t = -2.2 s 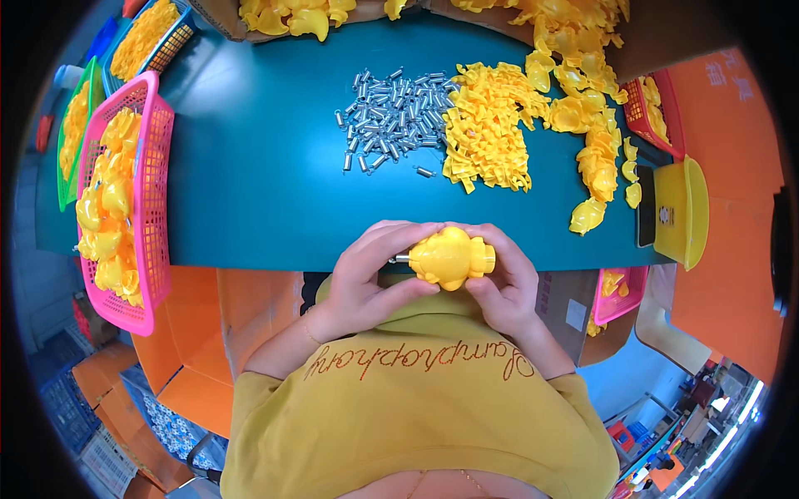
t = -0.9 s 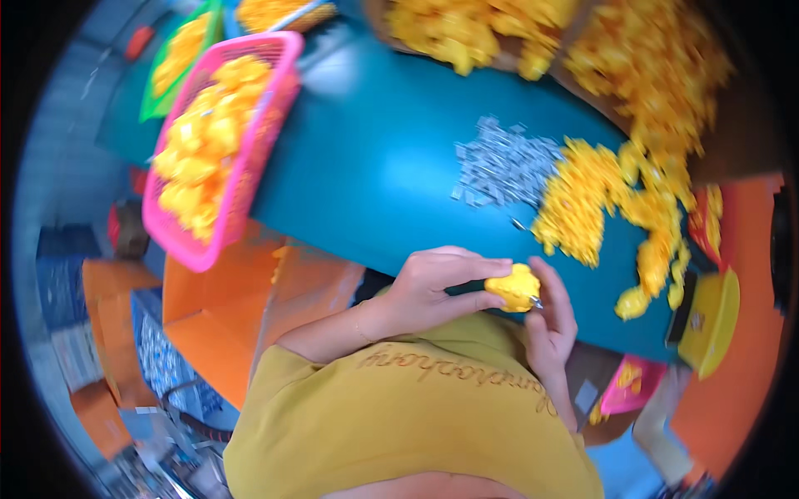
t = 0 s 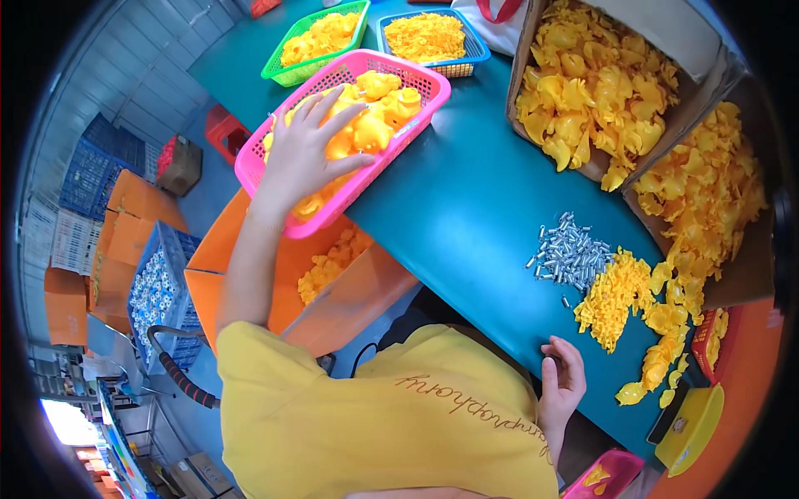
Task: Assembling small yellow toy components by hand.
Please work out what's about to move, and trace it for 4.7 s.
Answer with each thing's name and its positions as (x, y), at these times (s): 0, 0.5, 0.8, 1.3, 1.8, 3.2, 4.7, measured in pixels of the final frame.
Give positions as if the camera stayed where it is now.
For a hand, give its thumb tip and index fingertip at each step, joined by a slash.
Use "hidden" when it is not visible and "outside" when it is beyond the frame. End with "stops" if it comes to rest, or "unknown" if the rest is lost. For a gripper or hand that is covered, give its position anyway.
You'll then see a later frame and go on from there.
yellow toy half shell: hidden hidden hidden hidden hidden (527, 326) (535, 354)
small metal spring: (566, 302) (566, 302) (566, 302) (566, 302) (566, 302) (565, 299) (557, 351)
handful of yellow shells: hidden hidden hidden (581, 113) (574, 108) (549, 164) (549, 164)
left hand: (370, 159)/(357, 105) (362, 67)/(354, 62) (365, 58)/(359, 49) (538, 182)/(547, 154) (591, 120)/(580, 67) (505, 352)/(520, 338) (517, 377)/(551, 338)
right hand: (545, 361)/(552, 342) (535, 360)/(541, 347) (533, 365)/(537, 354) (525, 363)/(528, 354) (523, 364)/(524, 356) (559, 315)/(569, 303) (552, 362)/(552, 351)

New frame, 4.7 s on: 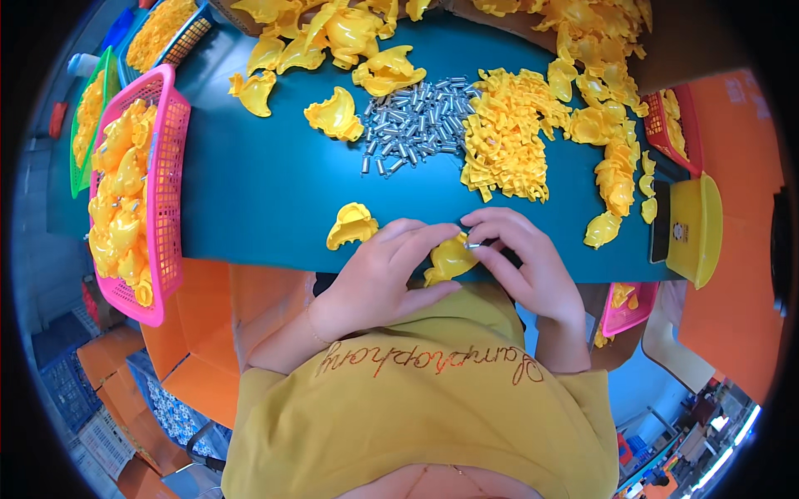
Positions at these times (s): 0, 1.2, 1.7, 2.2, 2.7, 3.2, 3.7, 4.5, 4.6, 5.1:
yellow toy half shell: (451, 258) (458, 253) (456, 251) (457, 251) (458, 249) (461, 243) (457, 251) stops
small metal spring: (472, 245) (483, 237) (476, 231) (478, 230) hidden hidden hidden (454, 213) stops
tiny yellow plastic clip: hidden hidden hidden hidden hidden (519, 188) (496, 229) (469, 235) (466, 235) hidden
left hand: (449, 291)/(456, 231) (460, 276)/(464, 222) (460, 275)/(459, 220) (460, 274)/(462, 220) (462, 272)/(458, 220) (461, 260)/(475, 205) (458, 285)/(471, 214) (453, 287)/(456, 218) (453, 285)/(456, 217) (452, 293)/(454, 219)
right hand: (478, 254)/(469, 242) (490, 231)/(484, 233) (479, 223)/(473, 224) (483, 224)/(474, 222) (475, 226)/(474, 212) (515, 194)/(520, 175) (496, 238)/(499, 216) (473, 244)/(475, 227) (473, 248)/(470, 232) (480, 263)/(466, 239)

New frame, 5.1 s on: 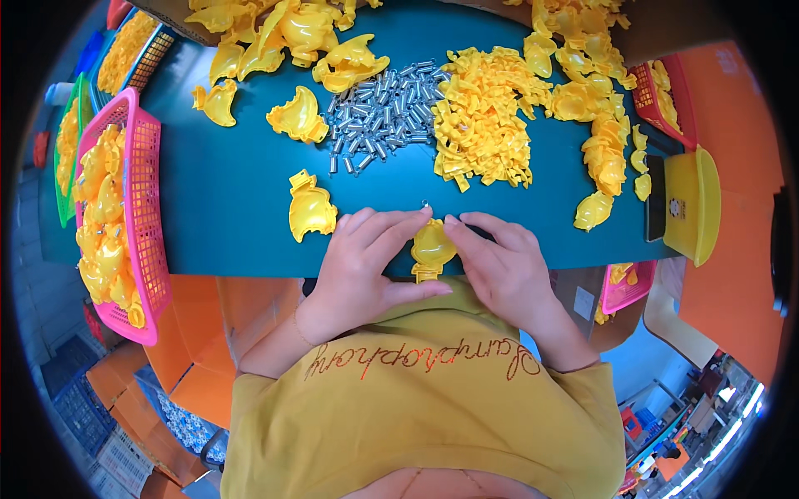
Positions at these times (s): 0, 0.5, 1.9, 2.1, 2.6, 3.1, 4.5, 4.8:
yellow toy half shell: (432, 248) (220, 212) stops
yellow toy half shell: (311, 208) (311, 208) (395, 232) (410, 235) stops
small metal spring: (426, 207) (196, 194) (206, 196) stops
tiny yellow plastic clip: hidden (461, 179) (452, 216) (434, 217) (438, 214) (427, 212) hidden hidden
left hand: (436, 288)/(430, 212) (242, 240)/(194, 203) (403, 254)/(407, 196) (421, 250)/(406, 199) (423, 250)/(405, 200) (424, 249)/(405, 201) (423, 253)/(406, 199) (424, 257)/(407, 200)
right hand: (463, 254)/(447, 231) (459, 192)/(468, 177) (472, 219)/(466, 209) (444, 228)/(443, 218) (443, 225)/(435, 208) (439, 227)/(432, 208) (422, 198)/(416, 177) (390, 158)/(398, 146)

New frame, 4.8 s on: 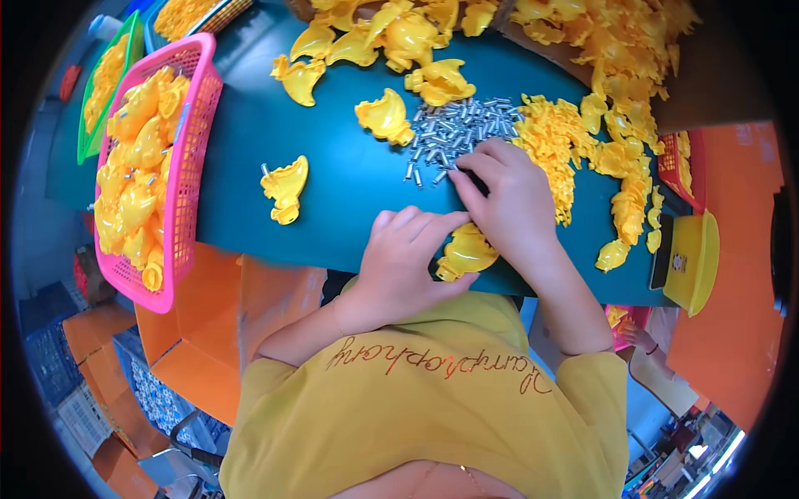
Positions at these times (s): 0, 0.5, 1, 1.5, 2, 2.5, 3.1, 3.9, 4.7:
yellow toy half shell: (467, 252) (460, 256) (462, 256) (458, 257) (454, 257) (448, 261) (463, 244) (481, 252) (479, 253)
small metal spring: (454, 170) (480, 233) (480, 234) (469, 230) (458, 227) (448, 223) (451, 206) hidden hidden
small curved yellow cover: (613, 254) (613, 254) (613, 254) (613, 254) (613, 254) (613, 254) (592, 253) (478, 248) (478, 246)
left hand: (466, 273)/(465, 219) (455, 281)/(467, 230) (457, 281)/(469, 232) (456, 279)/(463, 231) (448, 297)/(459, 229) (438, 303)/(456, 233) (463, 283)/(458, 206) (469, 281)/(484, 214) (473, 285)/(487, 210)
right hand: (455, 177)/(464, 169) (495, 244)/(488, 229) (494, 243)/(487, 234) (481, 258)/(477, 241) (467, 240)/(475, 204) (542, 251)/(549, 234) (580, 264)/(598, 247) (480, 270)/(483, 247) (482, 259)/(485, 237)

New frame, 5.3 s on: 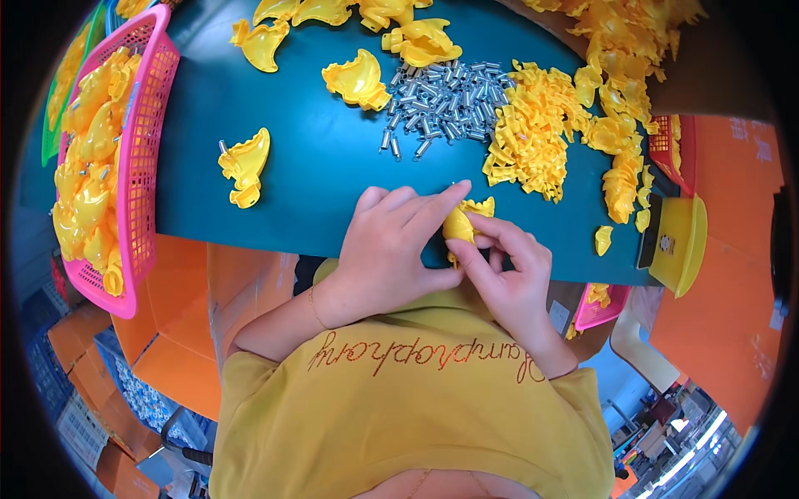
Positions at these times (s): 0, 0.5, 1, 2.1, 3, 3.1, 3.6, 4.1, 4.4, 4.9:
yellow toy matching half shell: hidden hidden (613, 137) (548, 235) (480, 238) (469, 236) (473, 235) (476, 233) (481, 235) (473, 232)
left hand: (457, 261)/(475, 187) (446, 260)/(468, 186) (447, 263)/(468, 188) (445, 264)/(467, 188) (438, 263)/(468, 191) (439, 264)/(470, 192) (440, 265)/(471, 189) (449, 261)/(476, 186) stops
right hand: (457, 246)/(466, 219) (438, 249)/(451, 222) (609, 144)/(611, 135) (565, 250)/(556, 210) (457, 282)/(485, 217) (454, 280)/(475, 215) (459, 281)/(475, 212) (464, 276)/(479, 210) (465, 279)/(483, 214) (464, 275)/(475, 211)

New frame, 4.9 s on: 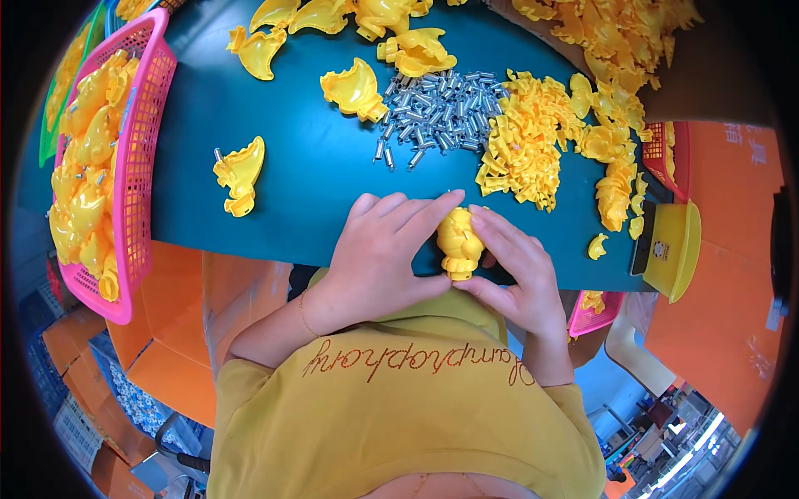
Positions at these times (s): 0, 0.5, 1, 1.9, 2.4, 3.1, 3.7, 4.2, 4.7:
yellow toy half shell: (240, 175) (240, 175) (240, 175) (240, 175) (240, 175) (240, 175) (240, 175) (280, 192) (437, 245)
yellow toy half shell: (451, 241) (455, 243) (459, 256) (442, 252) (466, 258) (44, 218) hidden hidden hidden
yellow toy matching half shell: (466, 242) (466, 243) (469, 251) (448, 244) (469, 254) (46, 212) hidden hidden hidden
small metal spring: (218, 153) (218, 153) (218, 153) (218, 153) (218, 153) (218, 153) (218, 153) (256, 156) (334, 177)
small metal spring: hidden (452, 198) (450, 222) (443, 273) (495, 264) hidden hidden hidden hidden
small curved yellow cover: (597, 246) (597, 246) (597, 246) (597, 246) (597, 246) (597, 246) (589, 235) (509, 245) (474, 232)
left hand: (442, 270)/(464, 196) (445, 269)/(469, 197) (441, 272)/(457, 215) (457, 288)/(458, 214) (455, 268)/(468, 238) (50, 245)/(34, 230) (229, 217)/(184, 155) (298, 192)/(295, 172) (438, 282)/(455, 203)
right hand: (457, 284)/(468, 221) (460, 280)/(469, 218) (458, 291)/(482, 232) (458, 284)/(483, 227) (467, 272)/(469, 244) (513, 247)/(516, 232) (589, 250)/(594, 240) (501, 263)/(508, 249) (467, 255)/(475, 238)

